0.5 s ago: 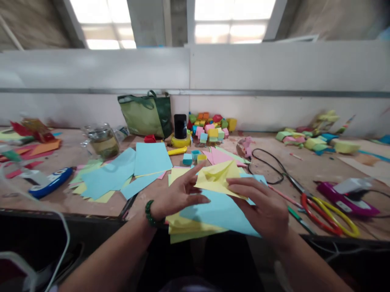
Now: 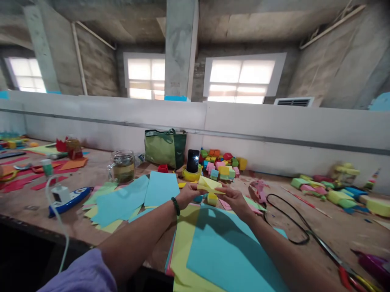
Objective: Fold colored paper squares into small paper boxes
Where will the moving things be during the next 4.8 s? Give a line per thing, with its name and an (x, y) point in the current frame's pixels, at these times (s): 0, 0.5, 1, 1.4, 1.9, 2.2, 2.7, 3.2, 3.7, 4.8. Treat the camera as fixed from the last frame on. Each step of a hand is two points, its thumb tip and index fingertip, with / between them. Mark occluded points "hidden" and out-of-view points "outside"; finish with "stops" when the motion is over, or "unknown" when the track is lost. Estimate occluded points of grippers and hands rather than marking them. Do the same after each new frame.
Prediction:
folded yellow paper: (210, 186) (210, 194) (212, 195) (210, 194) (209, 192) (210, 193) (210, 193) (210, 192) (210, 197) (218, 201)
left hand: (210, 193)/(209, 192) (210, 195)/(208, 197) (210, 193)/(209, 189) (210, 193)/(207, 194) (210, 196)/(207, 196) (209, 195)/(206, 194) (208, 193)/(206, 196) (208, 193)/(206, 195) (204, 189)/(205, 189) (217, 205)/(220, 209)
right hand: (218, 194)/(214, 189) (217, 194)/(214, 194) (218, 193)/(217, 194) (216, 194)/(217, 196) (212, 197)/(214, 197) (211, 199)/(213, 195) (211, 197)/(212, 200) (213, 196)/(212, 196) (218, 199)/(211, 192) (216, 203)/(217, 201)

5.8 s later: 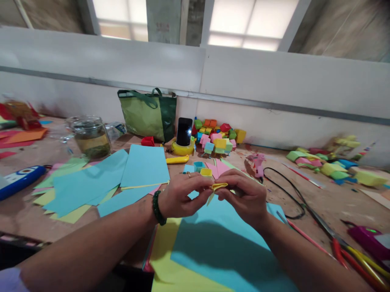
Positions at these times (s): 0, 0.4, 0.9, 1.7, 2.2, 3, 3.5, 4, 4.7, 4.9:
folded yellow paper: (218, 187) (217, 189) (217, 189) (216, 188) (216, 187) (210, 199) (211, 193) (206, 174) (207, 176) (204, 175)
left hand: (210, 192)/(217, 188) (210, 192)/(213, 194) (211, 193)/(217, 193) (207, 188)/(217, 187) (209, 187)/(214, 187) (216, 189)/(216, 193) (213, 192)/(212, 201) (209, 178)/(205, 162) (205, 168)/(194, 144) (208, 172)/(203, 154)
right hand: (217, 190)/(215, 184) (217, 192)/(218, 189) (217, 189)/(219, 190) (217, 188)/(220, 189) (217, 191)/(217, 189) (220, 181)/(214, 182) (211, 185)/(214, 188) (218, 176)/(218, 174) (220, 177)/(219, 168) (213, 186)/(214, 179)

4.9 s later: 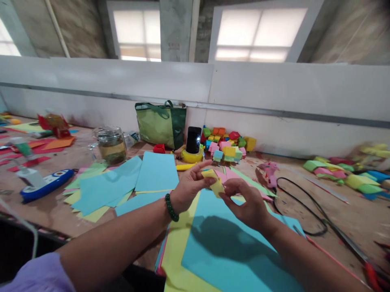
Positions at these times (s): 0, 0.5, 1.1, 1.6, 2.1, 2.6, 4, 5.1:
folded yellow paper: (214, 182) (215, 187) (222, 203) (224, 204) (224, 206) (220, 194) stops
left hand: (218, 180)/(212, 162) (230, 201)/(232, 205) (234, 218)/(231, 227) (235, 220)/(231, 226) (236, 223)/(232, 225) (231, 198)/(225, 214) (231, 203)/(231, 215) (231, 199)/(230, 213)
right hand: (223, 194)/(224, 186) (233, 192)/(230, 191) (223, 200)/(223, 201) (224, 199)/(227, 205) (223, 197)/(225, 204) (228, 195)/(235, 193) (225, 200)/(231, 181) (227, 197)/(229, 194)

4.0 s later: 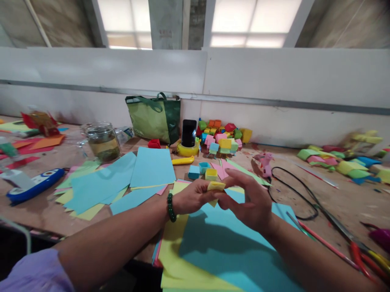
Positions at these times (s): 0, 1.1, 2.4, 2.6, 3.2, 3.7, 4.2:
folded yellow paper: (215, 189) (214, 187) (210, 200) (210, 200) (212, 186) (215, 191) (215, 194)
left hand: (225, 194)/(226, 206) (225, 190)/(225, 204) (227, 195)/(223, 203) (226, 194)/(224, 201) (218, 181)/(221, 190) (224, 190)/(220, 197) (225, 197)/(217, 200)
right hand: (220, 192)/(225, 172) (221, 188)/(223, 186) (215, 179)/(219, 187) (215, 179)/(219, 187) (218, 180)/(219, 173) (219, 186)/(224, 189) (220, 173)/(221, 175)

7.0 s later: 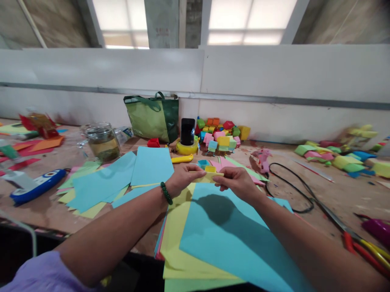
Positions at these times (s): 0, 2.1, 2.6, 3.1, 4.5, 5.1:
folded yellow paper: (211, 177) (212, 197) (209, 195) (211, 197) (213, 200) (209, 200)
left hand: (209, 173)/(206, 175) (203, 212)/(207, 205) (201, 216)/(208, 204) (200, 216)/(208, 203) (200, 218)/(208, 201) (201, 199)/(204, 195)
right hand: (212, 178)/(216, 181) (217, 196)/(211, 194) (224, 211)/(213, 203) (221, 206)/(215, 203) (224, 218)/(222, 204) (219, 211)/(218, 186)

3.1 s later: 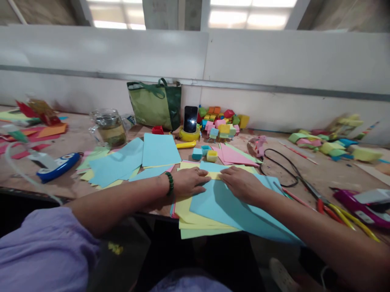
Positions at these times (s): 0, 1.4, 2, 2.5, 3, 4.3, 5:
folded yellow paper: (214, 175) (216, 178) (212, 178) (208, 181) (208, 183) (211, 182) (209, 189)
left hand: (205, 190)/(211, 181) (206, 191)/(211, 179) (206, 177)/(208, 174) (202, 176)/(212, 163) (205, 216)/(204, 193) (195, 187)/(196, 189) (199, 196)/(202, 197)
right hand: (222, 182)/(217, 180) (225, 191)/(223, 181) (221, 186)/(220, 167) (224, 191)/(213, 187) (235, 196)/(218, 189) (224, 180)/(223, 183) (223, 188)/(216, 191)

